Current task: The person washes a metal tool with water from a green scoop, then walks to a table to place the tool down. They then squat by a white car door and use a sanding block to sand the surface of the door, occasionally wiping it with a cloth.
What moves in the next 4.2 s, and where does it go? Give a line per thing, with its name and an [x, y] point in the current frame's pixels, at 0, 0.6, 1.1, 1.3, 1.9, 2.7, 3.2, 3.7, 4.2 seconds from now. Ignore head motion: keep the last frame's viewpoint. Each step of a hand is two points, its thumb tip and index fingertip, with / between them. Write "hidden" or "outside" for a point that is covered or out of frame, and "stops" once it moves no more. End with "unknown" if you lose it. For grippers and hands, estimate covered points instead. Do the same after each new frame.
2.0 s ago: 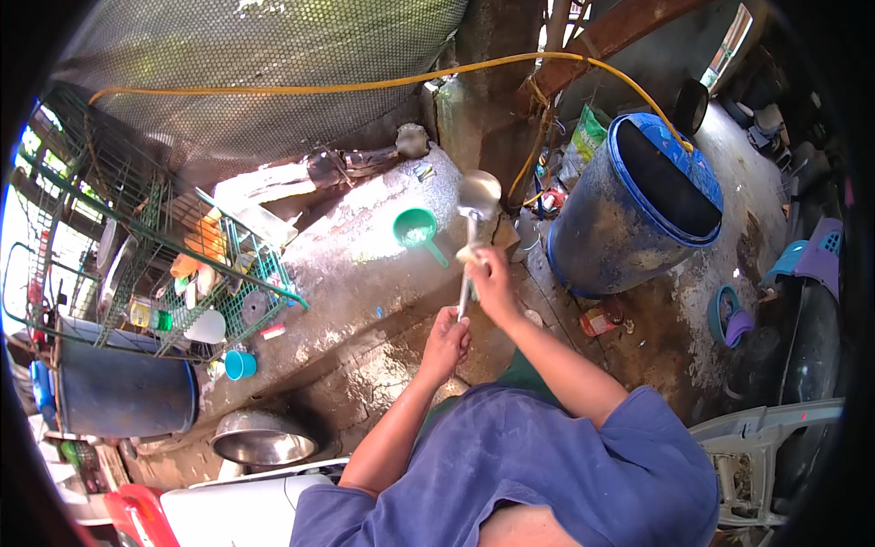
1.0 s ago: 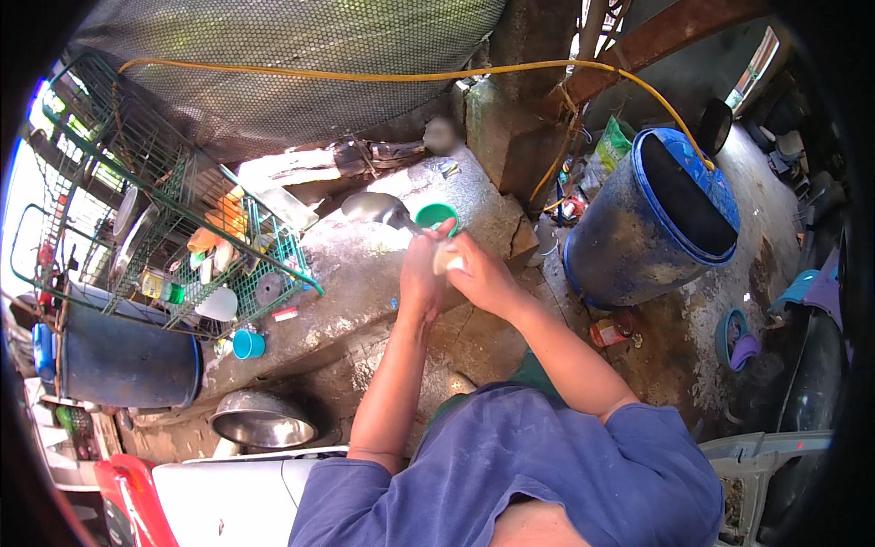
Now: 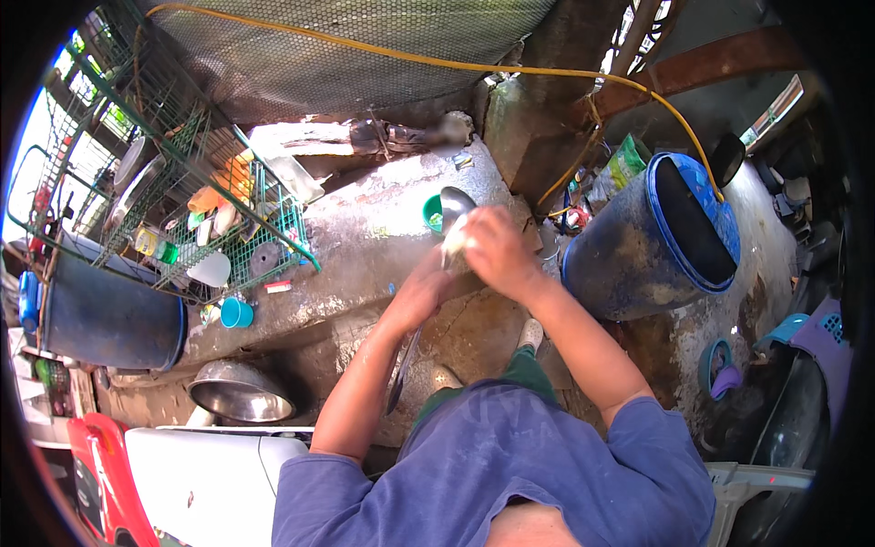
long metal ladle: [429, 280] [437, 279] [443, 279] [448, 277] [438, 275] [442, 272] [438, 309] [437, 319] [429, 316]
yellow and green sponge: [457, 238] [442, 253] [447, 250] [471, 221] [460, 242] [490, 263] [451, 247] [455, 246] [446, 266]
left hand: [449, 277]/[456, 253] [455, 279]/[450, 279] [456, 286]/[444, 294] [454, 286]/[445, 297] [439, 285]/[441, 289] [445, 285]/[437, 256] [462, 295]/[458, 276] [459, 307]/[461, 284] [450, 292]/[445, 277]
right hand: [475, 239]/[470, 226] [457, 260]/[453, 249] [458, 257]/[454, 246] [473, 234]/[476, 219] [468, 260]/[471, 244] [504, 247]/[495, 236] [463, 262]/[456, 248] [465, 268]/[457, 258] [467, 270]/[456, 262]

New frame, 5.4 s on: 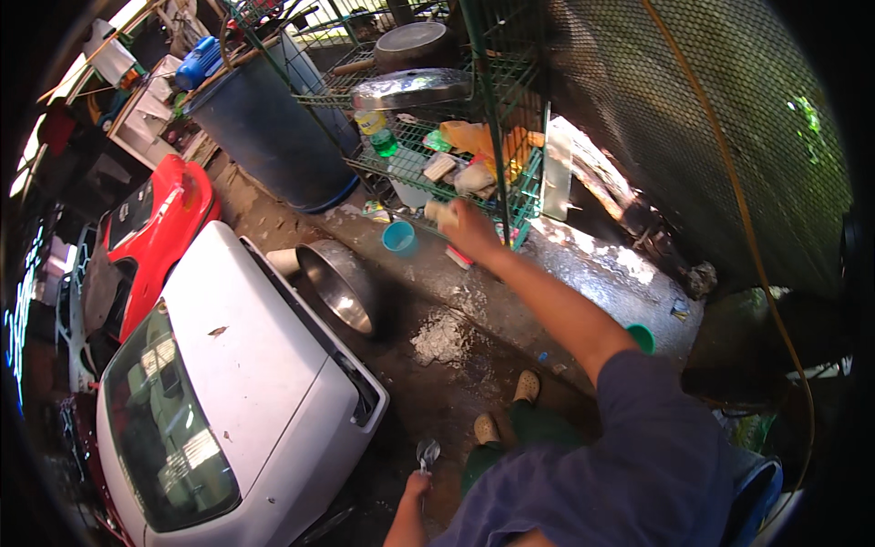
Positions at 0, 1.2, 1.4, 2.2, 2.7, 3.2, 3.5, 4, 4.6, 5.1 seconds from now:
long metal ladle: [425, 468] [477, 417] [512, 383] [584, 316] [573, 313] [576, 336] [539, 397] [497, 400] [477, 401] [464, 389]
yellow and green sponge: [439, 213] [451, 161] stops
green plastic water scoop: [638, 339] [638, 339] [638, 339] [638, 339] [638, 339] [632, 347] [622, 358] [533, 397] [505, 367] [511, 380]
left hand: [432, 473]/[431, 480] [480, 414]/[480, 411] [513, 383]/[510, 375] [589, 312]/[587, 309] [572, 312]/[576, 314] [575, 331]/[578, 331] [533, 366]/[533, 368] [495, 382]/[498, 384] [475, 383]/[479, 385] [461, 403]/[465, 399]
right hand: [443, 224]/[454, 211] [636, 347]/[633, 350] [640, 336]/[636, 336] [634, 338]/[631, 340] [612, 342]/[605, 328] [629, 360]/[624, 365] [628, 383]/[628, 386] [550, 440]/[563, 424] [513, 411]/[525, 400] [518, 422]/[527, 410]

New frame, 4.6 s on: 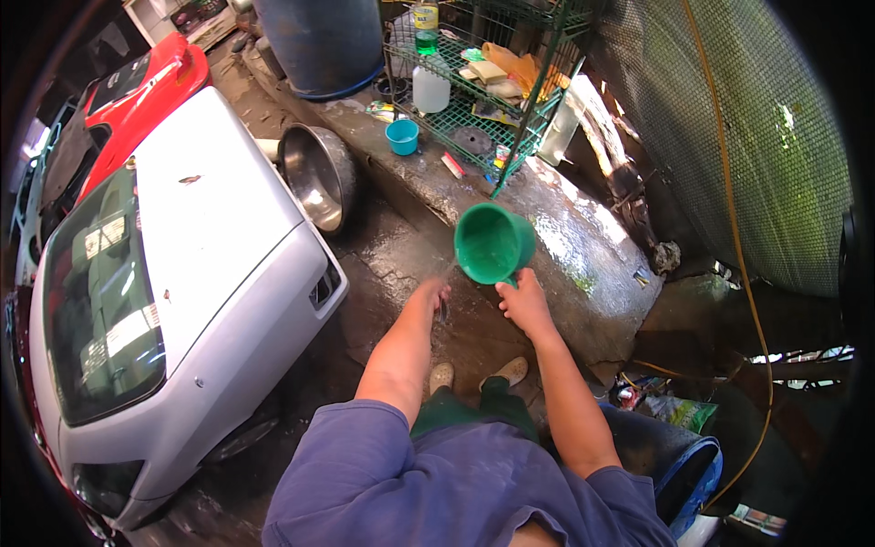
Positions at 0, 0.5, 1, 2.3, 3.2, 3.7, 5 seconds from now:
long metal ladle: [443, 298] [428, 288] [432, 283] [466, 295] hidden hidden [415, 404]
green plastic water scoop: [494, 245] [491, 268] [480, 246] [675, 497] [626, 463] [629, 459] [638, 465]
left hand: [444, 279]/[448, 281] [423, 301]/[426, 300] [423, 291]/[420, 287] [473, 293]/[476, 293] [446, 373]/[434, 367] [432, 373]/[418, 364] [409, 386]/[401, 382]
right hand: [501, 285]/[511, 279] [497, 308]/[505, 299] [490, 287]/[500, 276] [648, 516]/[649, 519] [618, 474]/[616, 476] [622, 469]/[617, 474] [629, 473]/[623, 477]

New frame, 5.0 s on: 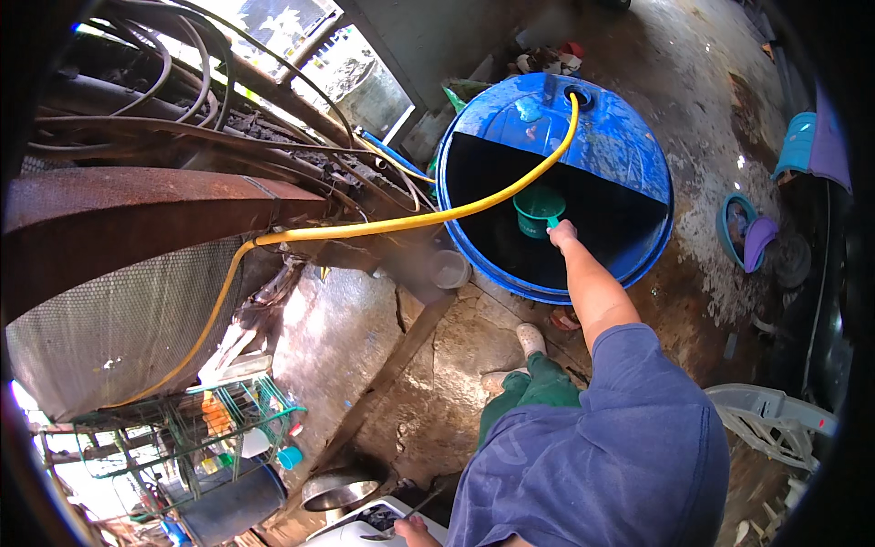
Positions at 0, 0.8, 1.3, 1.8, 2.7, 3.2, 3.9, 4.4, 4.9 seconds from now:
long metal ladle: [421, 506] [391, 413] [356, 424] [373, 389] [315, 415] [325, 442] [363, 483] [416, 453] [473, 495]
green plastic water scoop: [539, 209] [525, 250] [321, 443] [294, 435] [260, 465] [437, 335] [596, 234] [551, 214] [532, 201]
left hand: [395, 519]/[401, 516] [365, 444]/[372, 424] [338, 426]/[338, 410] [355, 421]/[358, 404] [314, 413]/[295, 417] [316, 440]/[305, 459] [334, 482]/[333, 490] [424, 455]/[394, 456] [473, 499]/[464, 492]
right hand: [546, 229]/[557, 229] [586, 287]/[595, 273] [354, 445]/[349, 428] [317, 430]/[311, 415] [297, 447]/[288, 448] [488, 356]/[480, 346] [643, 274]/[646, 255] [556, 214]/[560, 220] [545, 209]/[550, 216]

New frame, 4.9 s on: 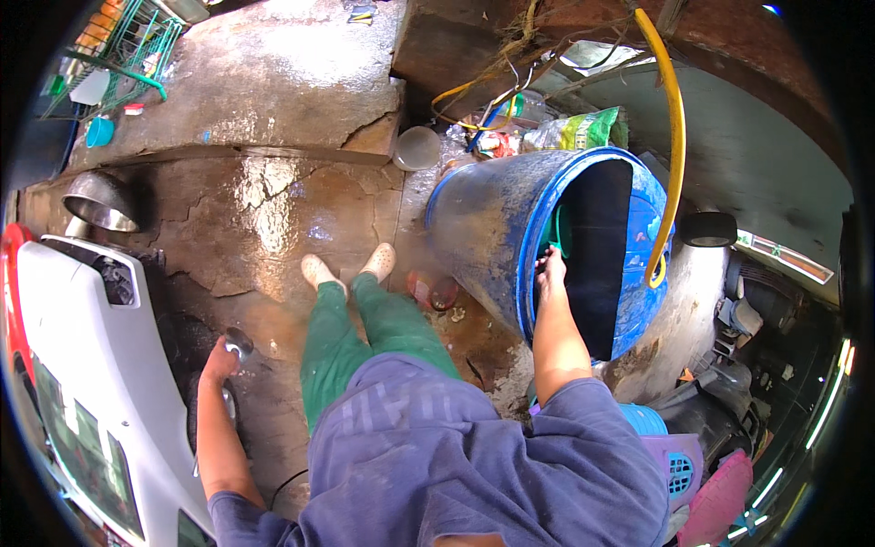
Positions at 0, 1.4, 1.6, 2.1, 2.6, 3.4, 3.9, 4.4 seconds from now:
long metal ladle: [234, 350] [227, 376] [225, 354] [268, 248] [280, 182] [212, 224] [205, 289] [200, 298]
green plastic water scoop: [555, 230] [562, 241] [573, 245] [543, 290] [208, 254] [313, 218] [658, 324] [660, 320]
left hand: [232, 356]/[227, 337] [227, 383]/[230, 389] [224, 364]/[230, 365] [268, 233]/[274, 234] [285, 175]/[292, 176] [215, 228]/[215, 237] [210, 290]/[214, 294] [207, 306]/[210, 307]
right hand: [552, 244]/[548, 251] [565, 250]/[561, 254] [570, 260]/[567, 265] [551, 353]/[553, 340] [320, 314]/[313, 288] [391, 290]/[396, 263] [612, 344]/[624, 347] [626, 363]/[631, 376]

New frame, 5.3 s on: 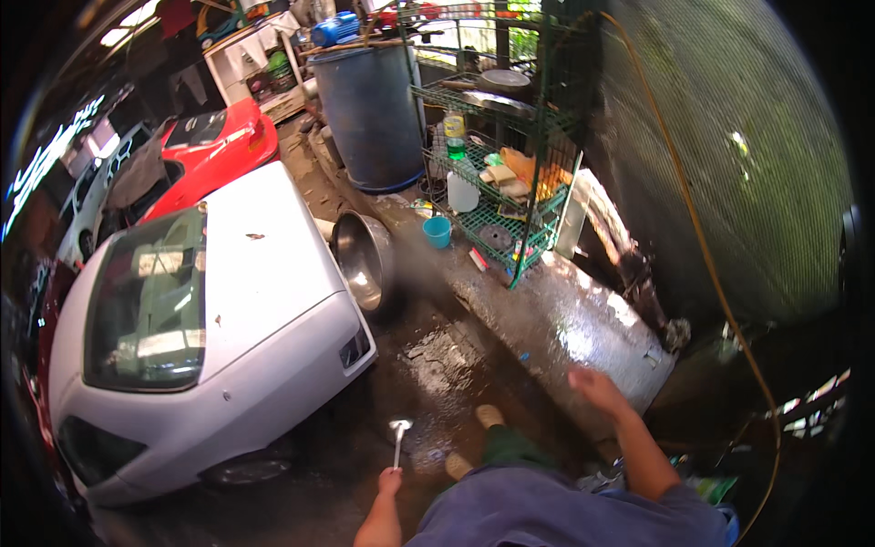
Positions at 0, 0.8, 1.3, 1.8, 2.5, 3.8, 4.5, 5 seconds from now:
long metal ladle: [396, 455] [404, 534] outside outside outside outside hidden hidden
shiny metal pan: [495, 104] [495, 104] [495, 104] [265, 434] hidden hidden hidden hidden
left hand: [399, 469]/[399, 472] [411, 530]/[419, 531] outside outside outside outside unknown
right hand: [572, 379]/[571, 375] [517, 115]/[502, 120] [490, 111]/[493, 124] [273, 414]/[275, 415] [320, 488]/[325, 474] outside unknown

